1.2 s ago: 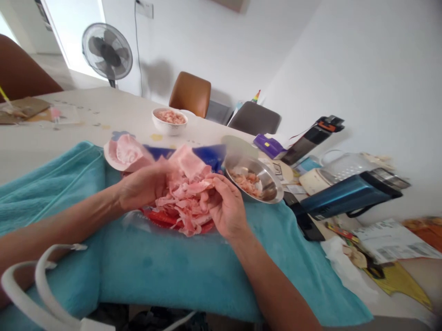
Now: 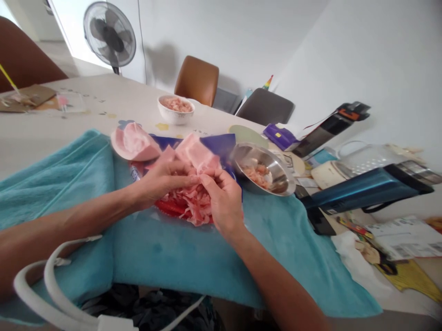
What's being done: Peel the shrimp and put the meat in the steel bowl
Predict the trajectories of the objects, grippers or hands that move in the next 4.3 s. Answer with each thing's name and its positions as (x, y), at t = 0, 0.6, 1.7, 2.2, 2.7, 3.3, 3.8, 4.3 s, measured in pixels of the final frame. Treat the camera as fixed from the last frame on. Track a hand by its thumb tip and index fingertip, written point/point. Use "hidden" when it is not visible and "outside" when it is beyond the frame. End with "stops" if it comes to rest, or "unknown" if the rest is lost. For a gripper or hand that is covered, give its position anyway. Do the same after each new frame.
pink shrimp piece: (198, 177) (200, 177) (189, 176) (178, 174) (189, 177) (192, 177) (192, 174) (202, 174)
left hand: (201, 179)/(192, 182) (203, 180)/(195, 186) (194, 171)/(180, 181) (190, 167)/(174, 178) (197, 179)/(190, 182) (195, 178)/(196, 182) (189, 178)/(194, 177) (196, 176)/(200, 174)
right hand: (202, 173)/(203, 175) (206, 167)/(202, 176) (200, 178)/(199, 183) (273, 150)/(271, 151) (269, 159)/(267, 157) (273, 149)/(272, 145) (234, 160)/(232, 147) (207, 178)/(201, 173)

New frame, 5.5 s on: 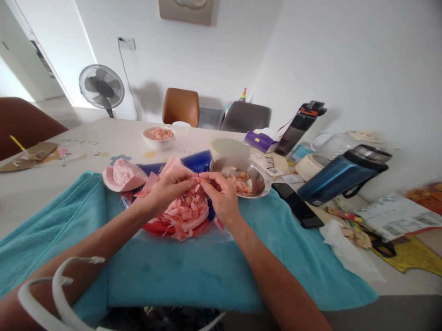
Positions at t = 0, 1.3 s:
left hand: (201, 182)/(198, 186) (199, 186)/(194, 194)

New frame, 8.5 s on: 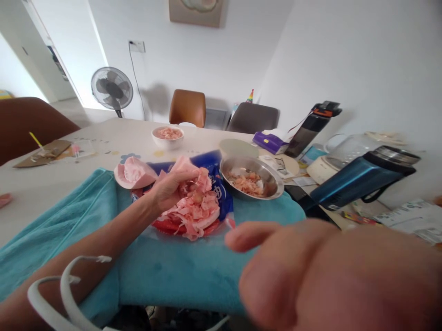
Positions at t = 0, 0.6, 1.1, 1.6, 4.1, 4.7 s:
pink shrimp piece: (201, 177) (202, 177) (204, 181) (192, 176) (192, 180) (206, 189)
left hand: (201, 173)/(198, 176) (201, 174)/(198, 176) (204, 179)/(199, 184) (194, 166)/(196, 166) (194, 170)/(190, 173) (204, 190)/(200, 195)

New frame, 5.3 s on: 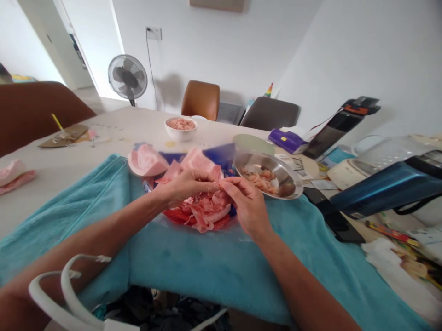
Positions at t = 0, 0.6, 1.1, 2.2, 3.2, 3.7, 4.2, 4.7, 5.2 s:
left hand: (222, 188)/(214, 194) (217, 187)/(216, 190) (216, 189)/(213, 193) (218, 189)/(215, 194) (222, 194)/(215, 197) (214, 195)/(210, 196) (211, 177)/(197, 182) (214, 184)/(208, 188) (215, 181)/(207, 188)
right hand: (223, 182)/(221, 185) (217, 185)/(220, 183) (217, 188)/(219, 183) (223, 192)/(219, 184) (223, 189)/(222, 190) (228, 185)/(225, 187) (237, 177)/(235, 181) (266, 165)/(267, 161) (241, 176)/(239, 168)

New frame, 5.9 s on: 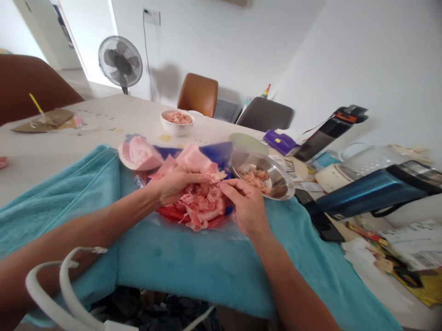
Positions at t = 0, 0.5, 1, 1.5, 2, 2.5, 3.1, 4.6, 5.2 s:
left hand: (214, 179)/(205, 186) (211, 176)/(200, 181) (211, 177)/(201, 182) (214, 179)/(207, 184) (210, 172)/(200, 178) (211, 175)/(201, 181) (215, 179)/(208, 185) (217, 182)/(208, 188) (216, 185)/(214, 190)
right hand: (219, 183)/(219, 189) (228, 183)/(228, 186) (261, 171)/(255, 167) (211, 189)/(211, 188) (222, 183)/(222, 189) (267, 172)/(261, 171) (215, 183)/(214, 183) (267, 169)/(266, 176) (214, 189)/(212, 184)

